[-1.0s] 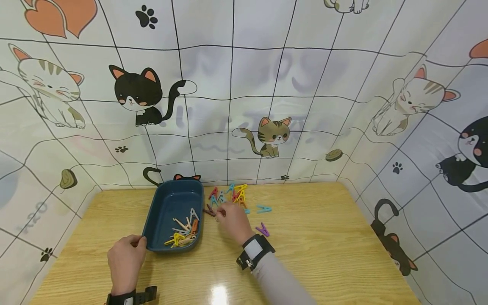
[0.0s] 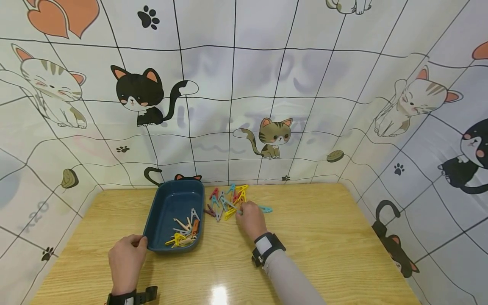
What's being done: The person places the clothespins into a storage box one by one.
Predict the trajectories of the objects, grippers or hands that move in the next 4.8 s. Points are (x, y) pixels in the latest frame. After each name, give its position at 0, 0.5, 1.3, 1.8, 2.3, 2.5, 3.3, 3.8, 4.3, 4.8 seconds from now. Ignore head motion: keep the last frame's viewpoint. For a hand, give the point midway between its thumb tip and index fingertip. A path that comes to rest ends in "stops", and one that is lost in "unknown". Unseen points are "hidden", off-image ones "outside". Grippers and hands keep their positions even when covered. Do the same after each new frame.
light blue clothespin: (239, 212) (238, 211) (231, 217) (216, 219) (196, 221) (187, 228) (164, 235) stops
right hand: (243, 214) (243, 212) (235, 211) (219, 212) (198, 213) (190, 218) (180, 226) (198, 216) (220, 210) (240, 207)

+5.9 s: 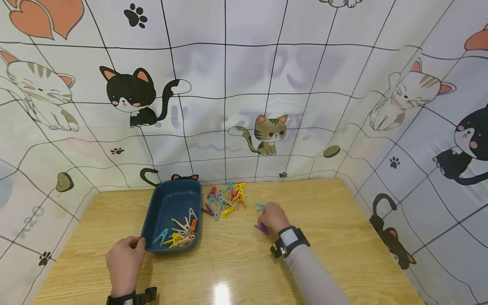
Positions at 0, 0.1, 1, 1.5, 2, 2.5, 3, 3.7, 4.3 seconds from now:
purple clothespin: (262, 228) (262, 228) (248, 222) (224, 219) (204, 217) (194, 220) (189, 219) stops
right hand: (266, 224) (266, 224) (255, 215) (231, 212) (212, 211) (201, 214) (199, 215) (224, 206) (248, 207)

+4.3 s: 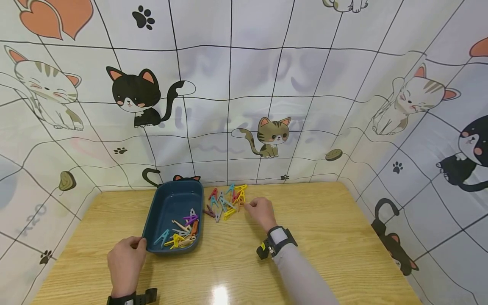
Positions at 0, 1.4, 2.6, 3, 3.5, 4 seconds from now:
light blue clothespin: hidden (262, 207) (224, 204) (210, 205) (191, 219) (181, 226)
right hand: (250, 209) (266, 215) (233, 215) (221, 218) (203, 231) (203, 232)

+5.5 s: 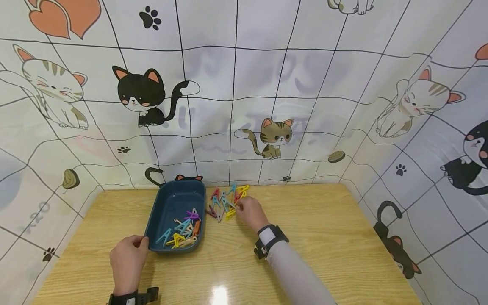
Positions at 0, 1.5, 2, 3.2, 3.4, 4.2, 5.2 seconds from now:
pale gray-blue clothespin: (227, 202) (224, 200) (206, 202) (198, 213) stops
right hand: (240, 210) (236, 209) (221, 210) (211, 214) (215, 213) (230, 206) (232, 217)

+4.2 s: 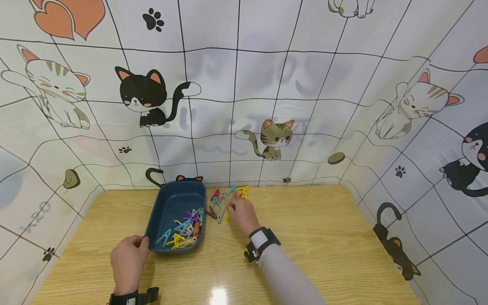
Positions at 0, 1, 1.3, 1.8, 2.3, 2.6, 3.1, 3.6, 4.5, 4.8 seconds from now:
yellow clothespin: (229, 217) (230, 214) (230, 211) (229, 209) (219, 206) (212, 201) (201, 200) (197, 208) (199, 204) (199, 204)
right hand: (230, 207) (232, 218) (234, 217) (236, 211) (226, 203) (219, 198) (209, 197) (204, 197) (225, 197) (237, 196)

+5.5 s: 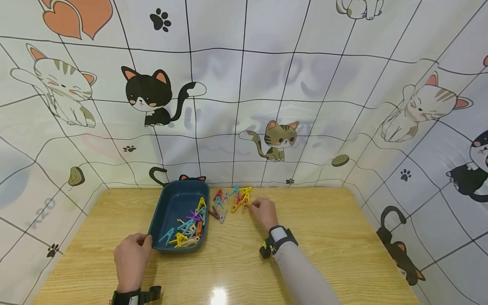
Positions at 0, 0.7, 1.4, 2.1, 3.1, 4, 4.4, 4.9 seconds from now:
orange clothespin: (246, 206) (247, 206) (237, 201) (210, 200) (196, 217) stops
right hand: (253, 206) (255, 212) (246, 207) (220, 206) (214, 210) (244, 200) (252, 201) (253, 205)

